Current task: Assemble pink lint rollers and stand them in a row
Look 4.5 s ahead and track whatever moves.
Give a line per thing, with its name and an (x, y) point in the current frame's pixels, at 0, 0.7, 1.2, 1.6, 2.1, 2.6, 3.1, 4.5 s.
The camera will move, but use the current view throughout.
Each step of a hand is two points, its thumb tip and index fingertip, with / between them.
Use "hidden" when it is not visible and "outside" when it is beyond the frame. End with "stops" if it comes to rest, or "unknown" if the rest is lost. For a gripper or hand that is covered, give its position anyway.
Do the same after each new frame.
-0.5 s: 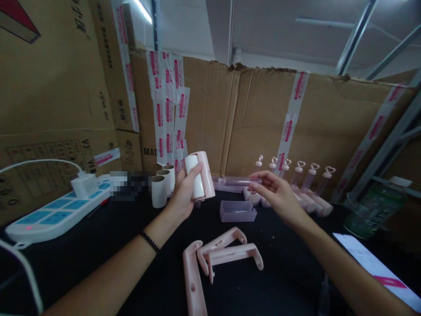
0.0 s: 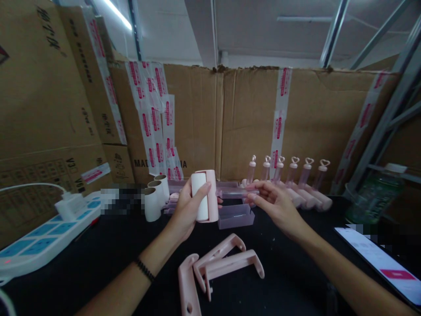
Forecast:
clear purple handle tube: (234, 194) (235, 195) (236, 196) (236, 198) (238, 198) (239, 196) (239, 198) (244, 198)
left hand: (214, 184)/(207, 180) (216, 184)/(206, 180) (216, 187)/(206, 180) (218, 188)/(208, 179) (217, 188)/(209, 180) (215, 185)/(208, 181) (217, 188)/(209, 180) (221, 187)/(217, 185)
right hand: (249, 196)/(248, 191) (250, 191)/(252, 205) (250, 191)/(255, 208) (250, 194)/(252, 209) (253, 192)/(261, 211) (255, 189)/(261, 207) (253, 191)/(261, 208) (247, 201)/(248, 201)

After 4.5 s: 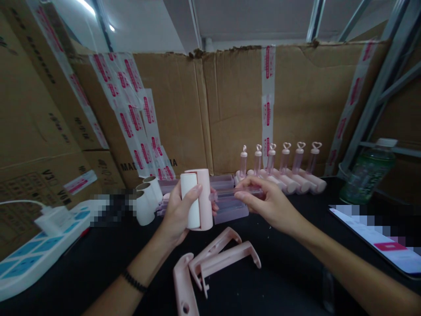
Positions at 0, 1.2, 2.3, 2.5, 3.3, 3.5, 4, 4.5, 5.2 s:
pink lint roller head with white roll: (197, 200) (197, 200) (193, 205) (195, 196) (164, 205) (155, 216) (159, 229) (156, 208) (155, 214)
clear purple handle tube: (232, 193) (231, 198) (223, 198) (216, 190) (138, 169) (137, 166) (177, 179) (197, 194) (203, 199)
pink heart-shaped handle cap: hidden hidden hidden hidden hidden hidden (191, 173) (206, 190) (210, 195)
left hand: (206, 185)/(203, 182) (208, 187)/(199, 182) (200, 187)/(198, 183) (194, 181)/(193, 175) (159, 172)/(155, 174) (146, 165)/(154, 174) (185, 181)/(187, 182) (209, 198)/(206, 196) (217, 204)/(209, 198)
right hand: (234, 196)/(237, 196) (231, 197)/(238, 200) (227, 197)/(235, 203) (221, 183)/(233, 195) (180, 177)/(189, 180) (173, 184)/(175, 178) (190, 167)/(200, 175) (204, 184)/(215, 198) (208, 189)/(219, 201)

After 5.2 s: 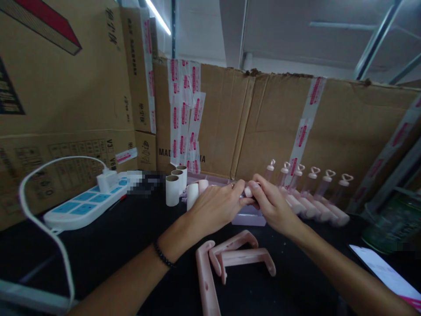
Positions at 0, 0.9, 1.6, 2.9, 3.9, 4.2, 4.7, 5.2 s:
pink lint roller head with white roll: (197, 194) (200, 191) (229, 195) (233, 187) (256, 202) (249, 203) (294, 162) (285, 175)
clear purple handle tube: (238, 193) (240, 190) (212, 172) (208, 173) (224, 179) (224, 176) (304, 138) (293, 153)
pink heart-shaped handle cap: (249, 190) (250, 187) (199, 148) (188, 157) (204, 162) (213, 152) (319, 117) (305, 137)
translucent purple roller cover: (249, 217) (249, 217) (249, 217) (261, 192) (249, 210) (239, 211) (282, 167) (269, 179)
left hand: (252, 201)/(241, 194) (249, 194)/(241, 191) (216, 153)/(210, 158) (207, 156)/(206, 167) (229, 173)/(225, 177) (227, 164)/(230, 168) (232, 173)/(235, 172) (246, 179)/(243, 174)
right hand: (250, 185)/(256, 198) (255, 171)/(254, 192) (241, 263)/(234, 253) (270, 190)/(273, 176) (254, 197)/(260, 195) (252, 214)/(253, 179) (290, 184)/(303, 162) (270, 191)/(286, 175)

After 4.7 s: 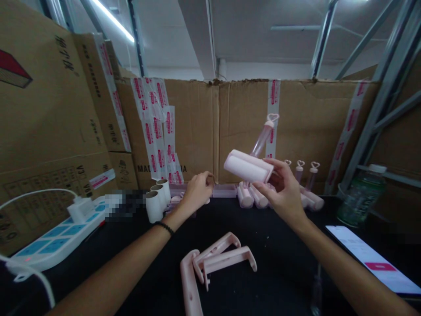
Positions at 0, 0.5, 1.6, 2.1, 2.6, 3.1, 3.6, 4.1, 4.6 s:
pink lint roller head with white roll: (249, 167) (246, 179) (235, 193) (234, 197) stops
clear purple handle tube: (261, 141) (258, 155) (235, 176) stops
pink heart-shaped handle cap: (271, 121) (266, 139) (236, 164) stops
translucent purple roller cover: (247, 170) (242, 182) (234, 196) hidden hidden hidden hidden hidden hidden
translucent purple roller cover: (224, 190) (227, 189) (207, 183) (210, 187) (218, 218) (214, 221) stops
white adhesive paper roll: (154, 207) (154, 207) (154, 207) (154, 207) (154, 207) (154, 207) (153, 208) (147, 182) (192, 198)
round pink end plug: hidden hidden hidden hidden hidden hidden hidden (211, 186) (199, 180)
left hand: (211, 182)/(214, 179) (228, 184)/(225, 179) (206, 188)/(206, 192) (207, 188)/(207, 190) (215, 220)/(214, 223) (164, 173)/(147, 180) (159, 201)/(150, 197) (156, 169)/(156, 165) (201, 182)/(199, 179)
right hand: (254, 185)/(265, 163) (244, 194)/(256, 176) (226, 203)/(229, 185) (224, 198)/(221, 196) (223, 181)/(218, 182) (209, 199)/(209, 197) (202, 203)/(207, 198) (212, 190)/(213, 185) (207, 184)/(195, 179)

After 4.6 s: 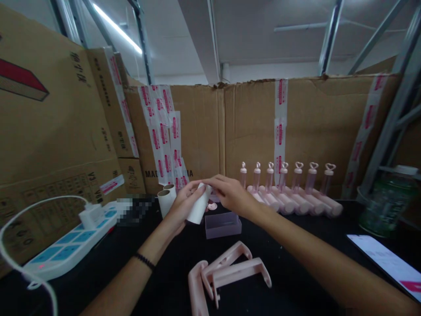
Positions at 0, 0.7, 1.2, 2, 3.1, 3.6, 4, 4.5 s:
white adhesive paper roll: (199, 204) (187, 199) (191, 196) (193, 195) (207, 205) (211, 203) (193, 202) (193, 203)
round pink end plug: (206, 184) (190, 187) (179, 189) (181, 189) (201, 186) hidden hidden hidden
round pink end plug: (212, 206) (212, 206) (212, 206) (220, 195) (214, 221) (202, 217) (196, 215) (197, 217)
pink U-shaped roller frame: (239, 270) (239, 270) (239, 270) (239, 270) (239, 270) (239, 270) (239, 270) (242, 279)
left hand: (208, 188)/(206, 184) (186, 182)/(184, 184) (183, 183)/(179, 189) (186, 185)/(179, 187) (203, 189)/(205, 189) (212, 193)/(213, 187) (193, 191)/(196, 184) (192, 190)/(196, 189)
right hand: (215, 189)/(202, 183) (217, 198)/(212, 195) (216, 211)/(220, 208) (220, 198)/(224, 196) (205, 232)/(206, 185) (204, 226)/(212, 173) (227, 232)/(232, 229) (236, 282)/(241, 277)

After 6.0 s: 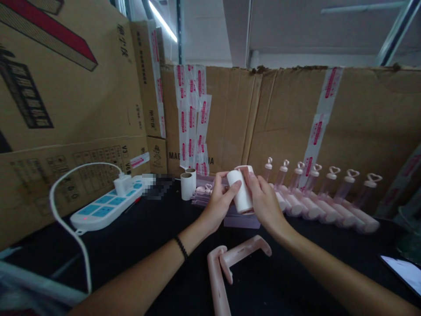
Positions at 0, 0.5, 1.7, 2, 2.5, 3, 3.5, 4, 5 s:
white adhesive paper roll: (239, 190) (233, 195) (235, 192) (238, 194) (209, 175) (198, 172) (199, 172) (228, 192) (233, 193)
pink U-shaped roller frame: (249, 188) (243, 198) (243, 204) (243, 205) (221, 174) (208, 170) (210, 170) (238, 194) (243, 196)
clear purple handle tube: hidden hidden hidden hidden hidden (210, 201) (237, 175) (265, 198) (269, 198)
left hand: (241, 183)/(232, 177) (240, 186)/(240, 175) (246, 190)/(241, 171) (248, 193)/(244, 178) (219, 163)/(222, 165) (203, 160)/(211, 161) (208, 162)/(210, 166) (245, 186)/(241, 185) (251, 187)/(247, 190)
right hand: (250, 173)/(247, 187) (247, 179)/(241, 181) (249, 175)/(243, 179) (253, 174)/(243, 184) (256, 163)/(249, 169) (211, 208)/(212, 203) (244, 182)/(246, 179) (273, 207)/(271, 198) (282, 208)/(275, 195)

